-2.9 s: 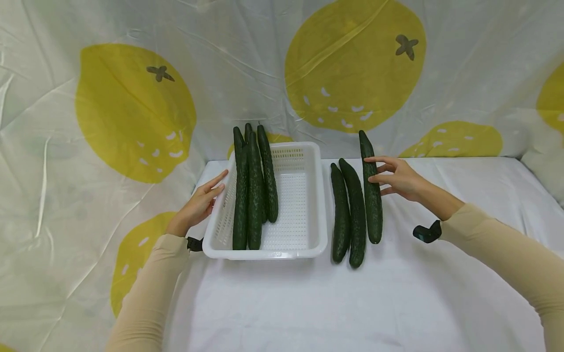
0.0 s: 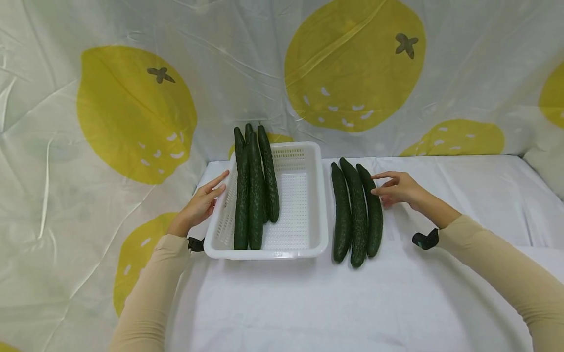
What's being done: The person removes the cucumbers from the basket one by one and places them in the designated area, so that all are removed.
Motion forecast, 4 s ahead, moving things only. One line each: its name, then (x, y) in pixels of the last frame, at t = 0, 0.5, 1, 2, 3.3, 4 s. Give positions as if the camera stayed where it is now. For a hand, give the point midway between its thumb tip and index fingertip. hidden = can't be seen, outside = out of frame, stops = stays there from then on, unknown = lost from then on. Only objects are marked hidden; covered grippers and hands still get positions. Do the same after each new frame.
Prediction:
right hand: (367, 185) (358, 161) (326, 144) (271, 146) (259, 160) (258, 161)

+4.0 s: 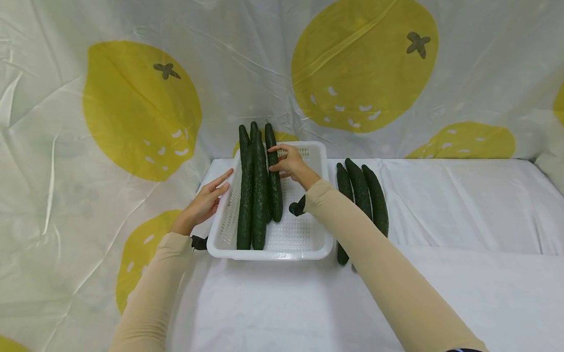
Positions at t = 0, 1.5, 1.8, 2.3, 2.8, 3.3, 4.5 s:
slender dark green cucumber: (274, 172) (291, 167) (301, 165) (321, 167) (343, 166) (364, 170) (398, 197)
right hand: (262, 160) (281, 149) (291, 146) (314, 145) (337, 143) (358, 145) (391, 174)

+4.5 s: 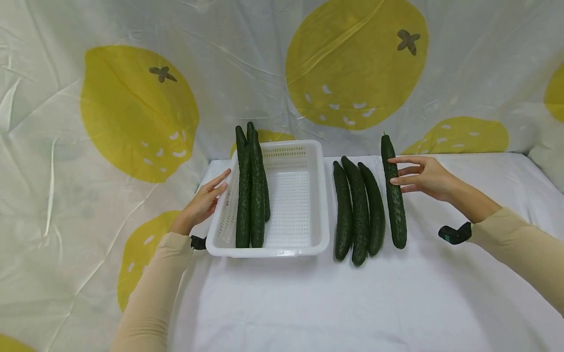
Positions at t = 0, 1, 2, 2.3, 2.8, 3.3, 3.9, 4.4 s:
slender dark green cucumber: (393, 192) (397, 207) stops
right hand: (386, 170) (387, 187) (384, 192) (384, 191) (393, 185) (383, 165) (344, 146) (312, 142)

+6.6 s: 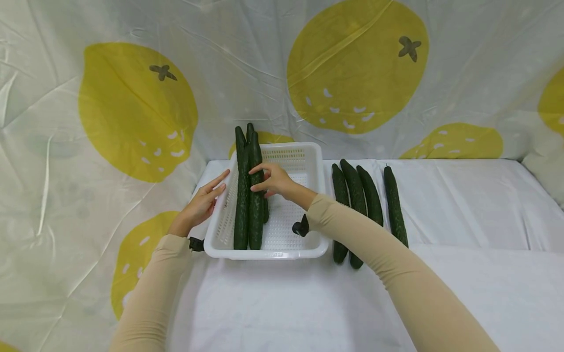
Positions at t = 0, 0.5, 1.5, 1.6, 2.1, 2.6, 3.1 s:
thick dark green cucumber: (256, 192) (256, 192) (258, 192) (259, 191) (261, 186) (269, 179) (283, 173)
right hand: (243, 181) (243, 185) (245, 183) (246, 181) (249, 176) (256, 166) (271, 158)

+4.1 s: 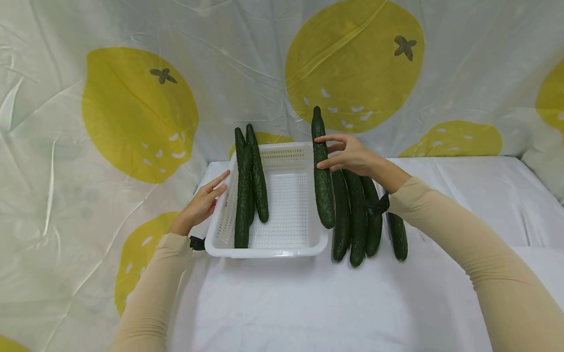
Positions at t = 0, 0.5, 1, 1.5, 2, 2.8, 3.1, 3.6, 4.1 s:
thick dark green cucumber: (322, 169) (340, 172) (359, 179) (373, 183) (388, 189) (406, 198) (411, 203) (415, 206) (415, 207)
right hand: (312, 153) (330, 155) (350, 163) (365, 167) (378, 171) (397, 183) (402, 188) (406, 192) (406, 193)

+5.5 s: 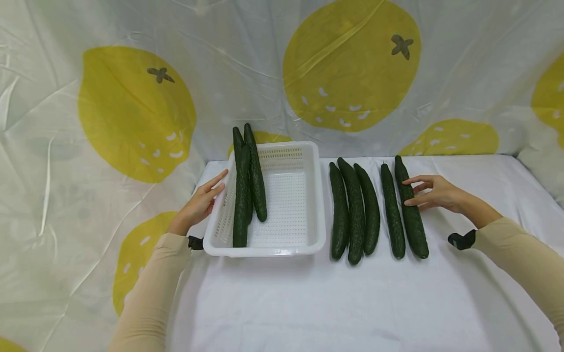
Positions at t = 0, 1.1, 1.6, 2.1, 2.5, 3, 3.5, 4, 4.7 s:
right hand: (401, 194) (398, 172) (378, 154) (342, 145) (316, 142) (278, 151) (246, 167) (233, 181) (230, 189)

